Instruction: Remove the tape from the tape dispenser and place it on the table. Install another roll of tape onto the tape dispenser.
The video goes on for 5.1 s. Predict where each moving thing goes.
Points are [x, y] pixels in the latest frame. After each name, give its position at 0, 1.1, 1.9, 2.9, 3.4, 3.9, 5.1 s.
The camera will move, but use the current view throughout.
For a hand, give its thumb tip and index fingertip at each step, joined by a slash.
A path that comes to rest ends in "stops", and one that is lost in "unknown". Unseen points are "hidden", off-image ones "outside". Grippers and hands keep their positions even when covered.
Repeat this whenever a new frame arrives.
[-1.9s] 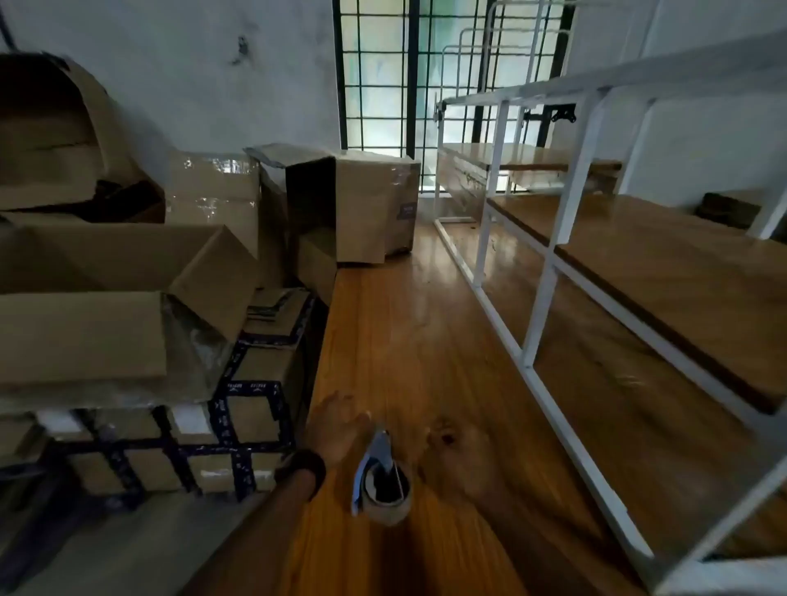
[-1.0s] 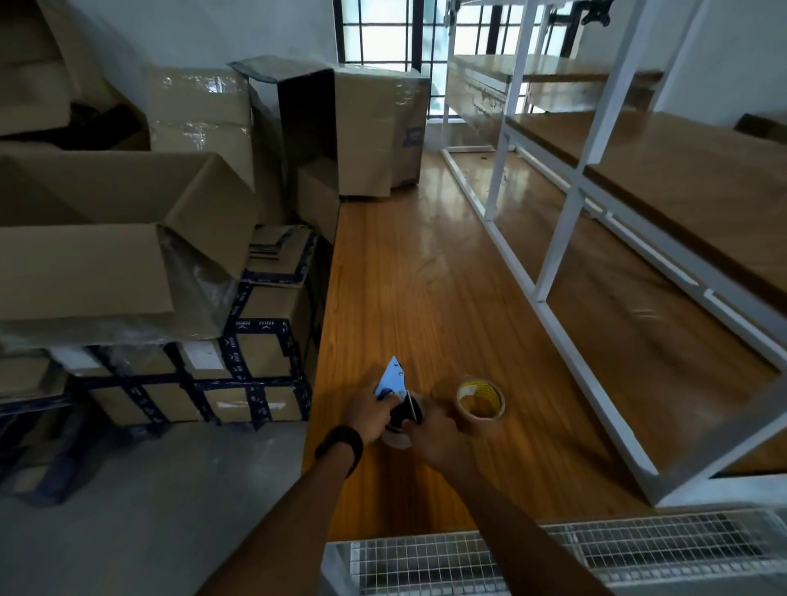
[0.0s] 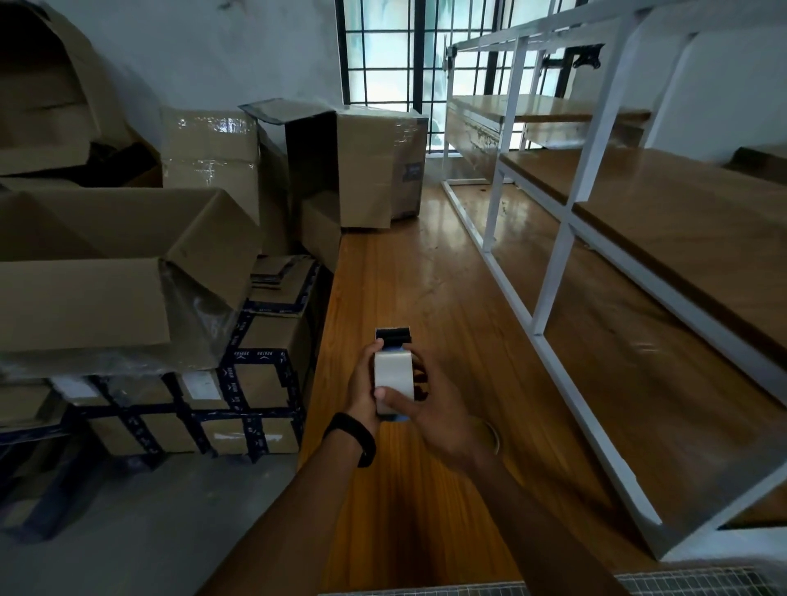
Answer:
blue tape dispenser: [393, 366] [358, 381] [369, 392] [396, 369] [397, 366] [403, 375] [423, 383]
thin whitish tape roll: [395, 381] [382, 451] [395, 472] stops
brown tape roll: [491, 437] [491, 437] [469, 441] [439, 389] [430, 394] [424, 412] [437, 420]
left hand: [384, 345]/[402, 363] [354, 350]/[367, 364] [362, 364]/[373, 378] [387, 345]/[404, 360] [393, 347]/[404, 353] [397, 358]/[409, 369] [448, 423]/[434, 376]
right hand: [378, 390]/[399, 345] [372, 475]/[390, 417] [442, 457]/[481, 419] [459, 381]/[437, 374] [447, 387]/[429, 379] [433, 408]/[428, 391] [445, 381]/[437, 378]

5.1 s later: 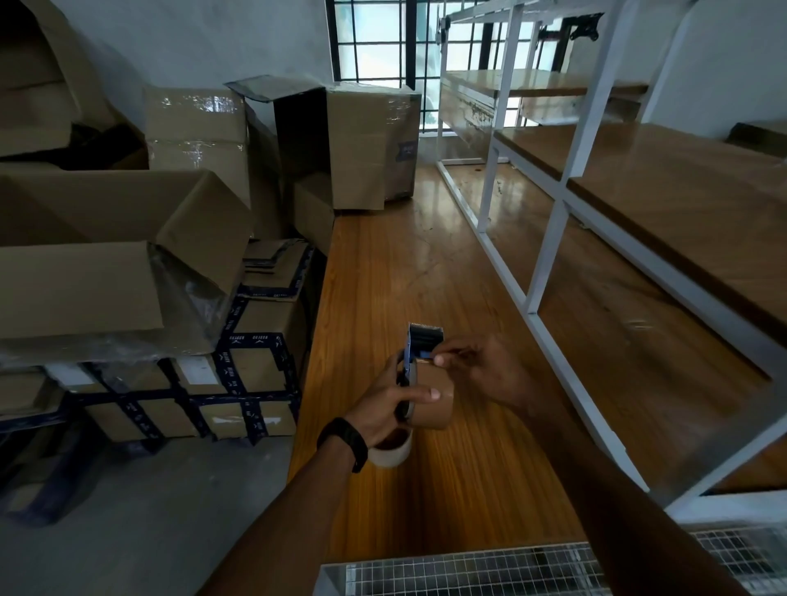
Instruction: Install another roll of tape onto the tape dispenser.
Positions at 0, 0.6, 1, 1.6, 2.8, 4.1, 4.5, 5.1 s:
blue tape dispenser: [416, 359] [411, 353] [417, 353] [405, 354] [410, 348] [414, 367] [404, 369] [402, 373]
brown tape roll: [430, 396] [423, 396] [417, 400] [418, 402] [412, 397] [429, 419] [421, 420] [415, 425]
left hand: [441, 398]/[428, 353] [436, 395]/[416, 348] [436, 365]/[435, 372] [434, 388]/[411, 362] [423, 388]/[405, 340] [428, 378]/[418, 358] [413, 371]/[411, 362] [410, 383]/[406, 372]
right hand: [439, 358]/[430, 355] [430, 350]/[426, 355] [433, 343]/[429, 350] [429, 349]/[426, 353] [427, 356]/[422, 361] [445, 357]/[442, 372] [439, 362]/[435, 371] [429, 370]/[424, 378]

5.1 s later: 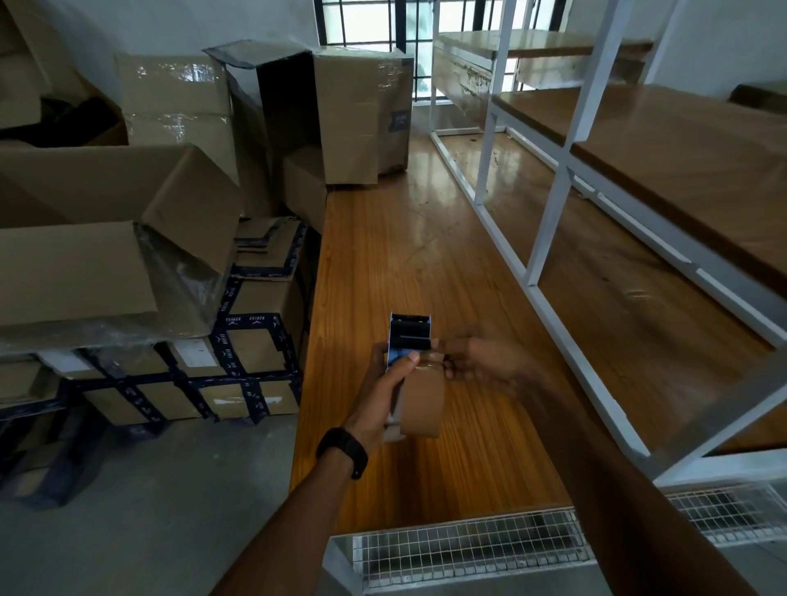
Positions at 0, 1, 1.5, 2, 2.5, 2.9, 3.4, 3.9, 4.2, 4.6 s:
blue tape dispenser: [406, 349] [406, 352] [402, 354] [400, 355] [405, 364] [402, 368] [397, 374] [402, 385] [404, 385] [398, 389]
brown tape roll: [422, 399] [418, 398] [419, 397] [421, 403] [425, 407] [428, 407] [432, 407] [435, 419] [437, 419] [433, 426]
left hand: [415, 358]/[409, 347] [417, 352]/[419, 353] [387, 335]/[407, 339] [397, 355]/[401, 336] [403, 364]/[407, 338] [400, 366]/[409, 359] [392, 341]/[413, 349] [392, 339]/[427, 355] [393, 335]/[428, 353] [383, 346]/[411, 356]
right hand: [434, 345]/[428, 353] [427, 356]/[429, 358] [426, 351]/[427, 354] [429, 356]/[421, 354] [444, 354]/[427, 351] [439, 355]/[429, 353] [418, 342]/[415, 346] [432, 346]/[423, 354] [421, 352]/[425, 362] [432, 352]/[421, 360]

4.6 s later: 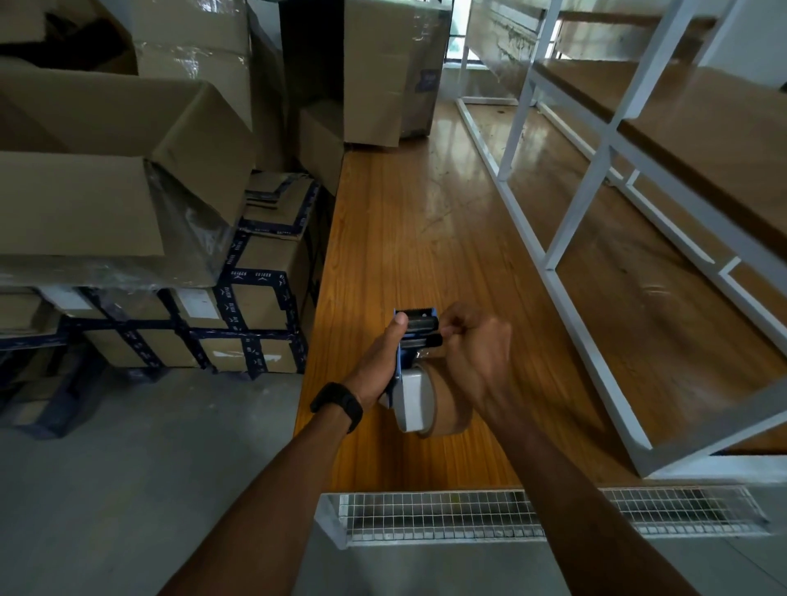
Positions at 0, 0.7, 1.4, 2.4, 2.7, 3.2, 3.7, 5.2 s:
blue tape dispenser: [413, 358] [411, 353] [417, 348] [413, 329] [415, 335] [412, 331] [417, 336] [413, 358]
brown tape roll: [445, 398] [440, 391] [445, 386] [440, 369] [441, 375] [439, 371] [441, 377] [438, 398]
left hand: [403, 312]/[429, 326] [406, 307]/[438, 330] [416, 302]/[440, 322] [410, 282]/[440, 298] [417, 287]/[445, 308] [406, 280]/[437, 300] [413, 288]/[443, 308] [410, 310]/[438, 330]
right hand: [452, 324]/[440, 331] [431, 332]/[435, 333] [443, 310]/[440, 318] [451, 309]/[439, 295] [441, 310]/[435, 304] [445, 296]/[433, 286] [454, 312]/[442, 308] [432, 336]/[434, 331]

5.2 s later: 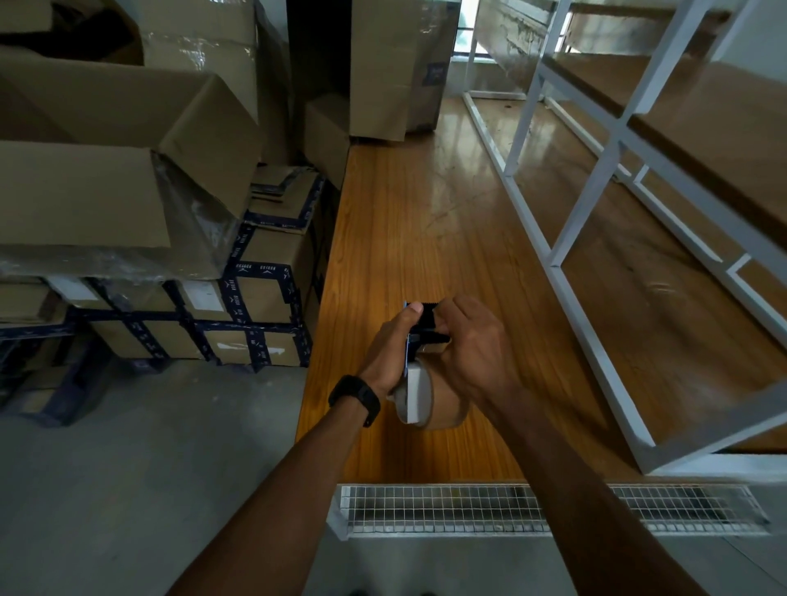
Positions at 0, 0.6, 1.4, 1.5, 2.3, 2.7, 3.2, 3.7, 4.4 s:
blue tape dispenser: [418, 351] [421, 357] [418, 326] [420, 322] [446, 321] [449, 324] [447, 314] [445, 298] [446, 270]
brown tape roll: [443, 392] [445, 400] [441, 352] [441, 344] [465, 342] [472, 341] [472, 341] [466, 331] [462, 313]
left hand: [415, 304]/[443, 324] [431, 308]/[438, 348] [400, 285]/[434, 310] [404, 277]/[435, 307] [448, 295]/[446, 299] [444, 294]/[441, 298] [443, 278]/[441, 283] [444, 264]/[443, 272] [436, 245]/[436, 246]
right hand: [437, 330]/[440, 325] [444, 335]/[447, 340] [404, 368]/[439, 333] [399, 371]/[441, 327] [433, 358]/[473, 318] [449, 337]/[476, 318] [471, 326]/[481, 331] [462, 319]/[470, 326] [444, 290]/[457, 306]

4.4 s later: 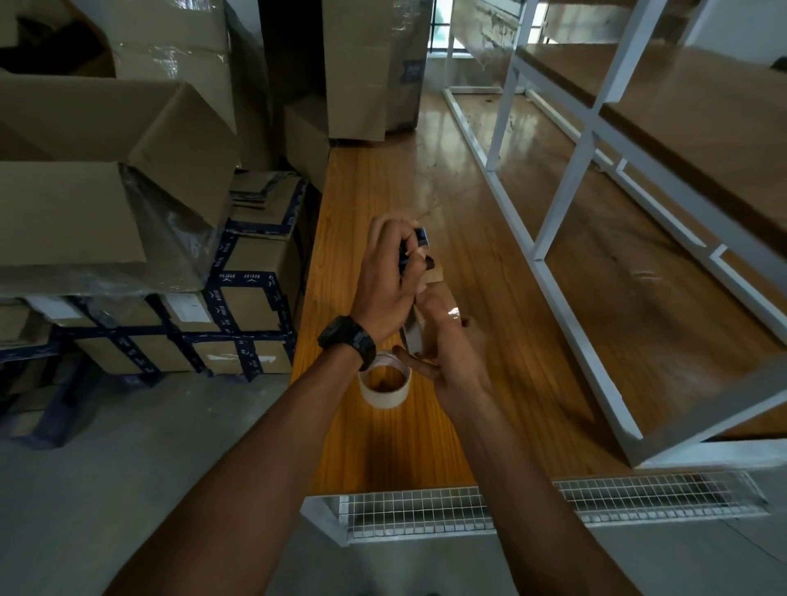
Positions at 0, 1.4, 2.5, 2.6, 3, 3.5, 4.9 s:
blue tape dispenser: [418, 273] [422, 280] [425, 274] [425, 274] [428, 268] [437, 275] [419, 289]
brown tape roll: [438, 316] [441, 326] [438, 324] [438, 324] [441, 320] [451, 322] [439, 332]
left hand: [407, 247]/[407, 248] [413, 266]/[422, 262] [428, 268]/[427, 266] [431, 265]/[428, 265] [432, 256]/[431, 256] [432, 257]/[431, 262] [406, 260]/[443, 273]
right hand: [416, 294]/[434, 308] [415, 302]/[447, 321] [423, 296]/[421, 305] [425, 299]/[426, 307] [426, 299]/[428, 311] [440, 292]/[439, 305] [454, 281]/[451, 327]

